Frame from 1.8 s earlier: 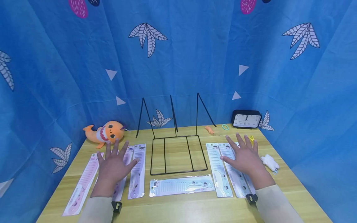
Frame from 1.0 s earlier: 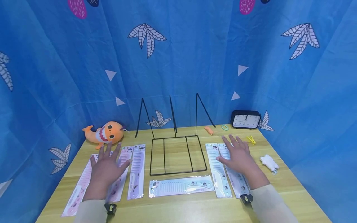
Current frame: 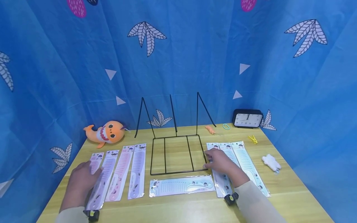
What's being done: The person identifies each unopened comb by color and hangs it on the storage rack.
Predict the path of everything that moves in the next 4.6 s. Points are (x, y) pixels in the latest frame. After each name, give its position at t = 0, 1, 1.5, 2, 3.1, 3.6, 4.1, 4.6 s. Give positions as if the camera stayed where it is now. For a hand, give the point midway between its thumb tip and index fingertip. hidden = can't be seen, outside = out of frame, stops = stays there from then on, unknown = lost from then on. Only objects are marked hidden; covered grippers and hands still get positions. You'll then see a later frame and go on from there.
pink comb in clear packet: (94, 165) (88, 173) (85, 175) hidden (133, 155) (157, 154) (164, 150) (164, 146)
left hand: (97, 164) (88, 178) (85, 177) unknown

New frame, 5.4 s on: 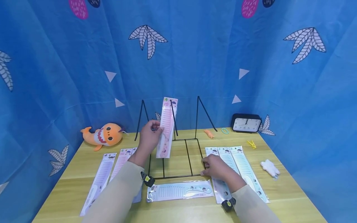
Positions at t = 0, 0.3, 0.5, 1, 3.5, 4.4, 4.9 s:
pink comb in clear packet: (167, 128) (169, 126) (171, 123) stops
purple comb in clear packet: (100, 183) (100, 183) (100, 183) (100, 183) (87, 174) (126, 157) (131, 158)
left hand: (163, 126) (165, 126) (168, 125) (169, 123) (83, 165) (123, 155) (127, 156)

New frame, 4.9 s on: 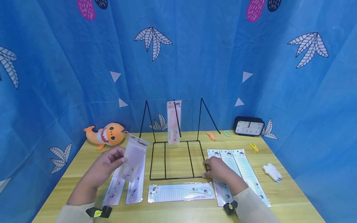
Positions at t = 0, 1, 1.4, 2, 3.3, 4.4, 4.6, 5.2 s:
purple comb in clear packet: (134, 158) (139, 145) (144, 133) (148, 124) stops
pink comb in clear packet: (117, 183) (117, 183) (117, 183) hidden (123, 173) (114, 175) (112, 176) (114, 150)
left hand: (130, 156) (135, 142) (140, 131) (144, 125) (123, 159) (109, 175) (106, 173) (107, 153)

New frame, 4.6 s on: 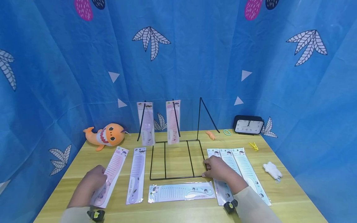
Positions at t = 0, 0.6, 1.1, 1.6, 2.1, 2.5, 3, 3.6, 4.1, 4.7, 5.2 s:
pink comb in clear packet: (110, 177) (111, 151) (119, 150) (155, 158) (168, 157) (168, 150) (172, 136) (172, 130) (173, 126) stops
left hand: (106, 173) (106, 153) (123, 152) (148, 161) (160, 160) (162, 155) (166, 142) (168, 135) (169, 134) (167, 137) (142, 161)

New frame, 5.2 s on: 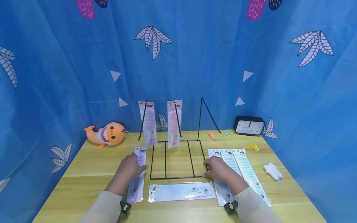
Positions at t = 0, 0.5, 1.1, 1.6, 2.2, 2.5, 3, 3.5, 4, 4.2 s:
purple comb in clear packet: (138, 177) (137, 174) (134, 174) (126, 175) (119, 160) (120, 148) (130, 156) (139, 158) stops
left hand: (143, 160) (139, 171) (133, 172) (123, 170) (114, 157) (118, 148) (130, 153) (136, 157) stops

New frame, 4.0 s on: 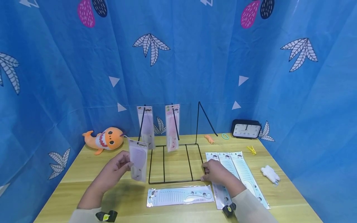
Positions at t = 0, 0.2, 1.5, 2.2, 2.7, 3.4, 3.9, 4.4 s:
purple comb in clear packet: (138, 161) (139, 161) (146, 135) (146, 132) stops
left hand: (134, 160) (134, 160) (143, 137) (141, 137) (154, 166) (155, 172) stops

